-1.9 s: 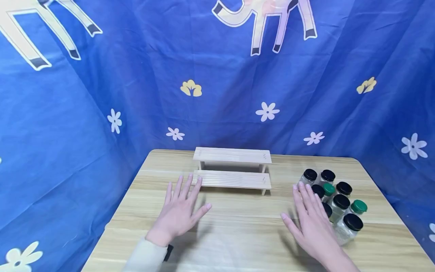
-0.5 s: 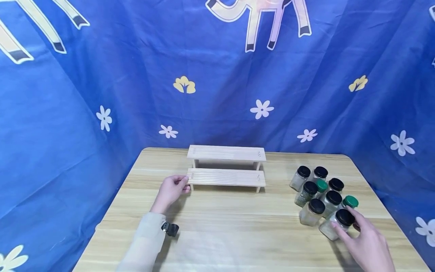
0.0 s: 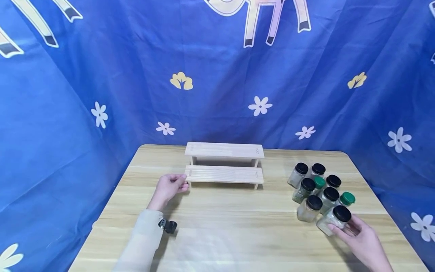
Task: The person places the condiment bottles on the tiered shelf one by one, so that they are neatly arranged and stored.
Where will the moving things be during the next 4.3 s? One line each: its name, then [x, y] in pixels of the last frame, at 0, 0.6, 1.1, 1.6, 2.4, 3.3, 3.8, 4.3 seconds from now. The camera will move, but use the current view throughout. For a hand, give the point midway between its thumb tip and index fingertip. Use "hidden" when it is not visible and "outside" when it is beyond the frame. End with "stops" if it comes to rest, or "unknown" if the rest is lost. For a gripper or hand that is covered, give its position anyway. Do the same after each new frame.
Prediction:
large black-lidded jar of whitish seasoning: [334, 220] [335, 219] [347, 200] [301, 170] [216, 148] [199, 139] stops
right hand: [324, 220] [328, 221] [341, 201] [295, 170] [205, 147] [188, 137] [204, 135] [257, 138]

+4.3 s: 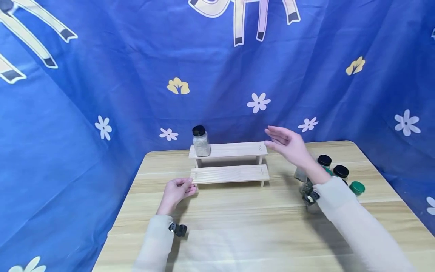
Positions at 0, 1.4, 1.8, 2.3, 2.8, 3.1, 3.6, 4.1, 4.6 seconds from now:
small green-capped bottle with white label: [355, 190] [352, 192] [357, 188] [358, 156] [302, 141] [267, 138] [226, 139] [216, 142] [215, 142]
right hand: [256, 135] [340, 192] [347, 186] [347, 156] [289, 140] [255, 136] [214, 137] [202, 140] [207, 141]

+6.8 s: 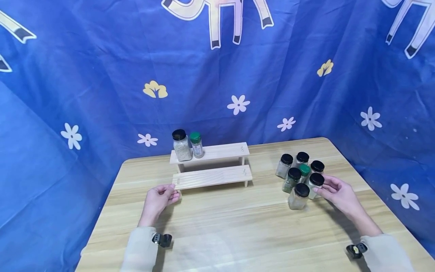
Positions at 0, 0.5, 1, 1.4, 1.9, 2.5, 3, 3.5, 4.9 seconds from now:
black-lidded jar of pale green seasoning: [314, 186] [315, 186] [325, 170] [313, 150] [263, 131] [217, 137] [210, 143] stops
right hand: [306, 185] [306, 185] [318, 172] [306, 148] [255, 128] [206, 137] [198, 142] [200, 141] [308, 151]

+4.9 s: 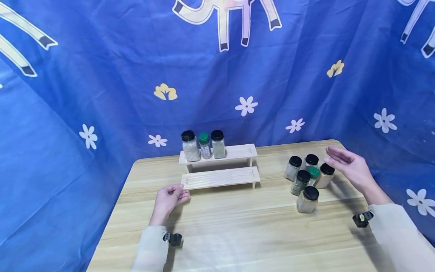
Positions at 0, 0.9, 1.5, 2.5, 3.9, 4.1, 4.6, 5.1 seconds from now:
black-lidded jar of reddish-brown powder: [324, 176] [324, 175] [334, 158] [265, 129] [233, 143] stops
right hand: [318, 154] [312, 178] [325, 163] [257, 130] [224, 145] [228, 143] [264, 139] [300, 147]

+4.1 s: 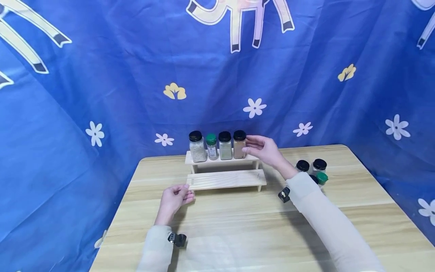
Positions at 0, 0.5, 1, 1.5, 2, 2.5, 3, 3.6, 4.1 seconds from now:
small green-capped bottle of beige spice: [321, 180] [321, 180] [321, 180] [321, 180] [320, 181] [320, 180] [325, 169] [296, 140] [261, 139]
right hand: [235, 144] [271, 141] [308, 151] [318, 170] [311, 178] [309, 182] [315, 168] [285, 139] [250, 138]

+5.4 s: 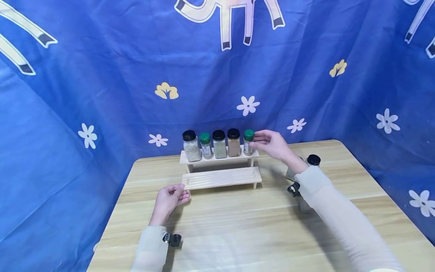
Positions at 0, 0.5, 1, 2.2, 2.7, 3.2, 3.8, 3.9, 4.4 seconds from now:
black-lidded jar of tan powder: [309, 200] [309, 200] [309, 200] [310, 199] [305, 203] [277, 189] [231, 174] [224, 174] [203, 170]
right hand: [241, 140] [272, 137] [309, 156] [300, 199] [293, 203] [265, 190] [219, 176] [212, 176] [189, 172]

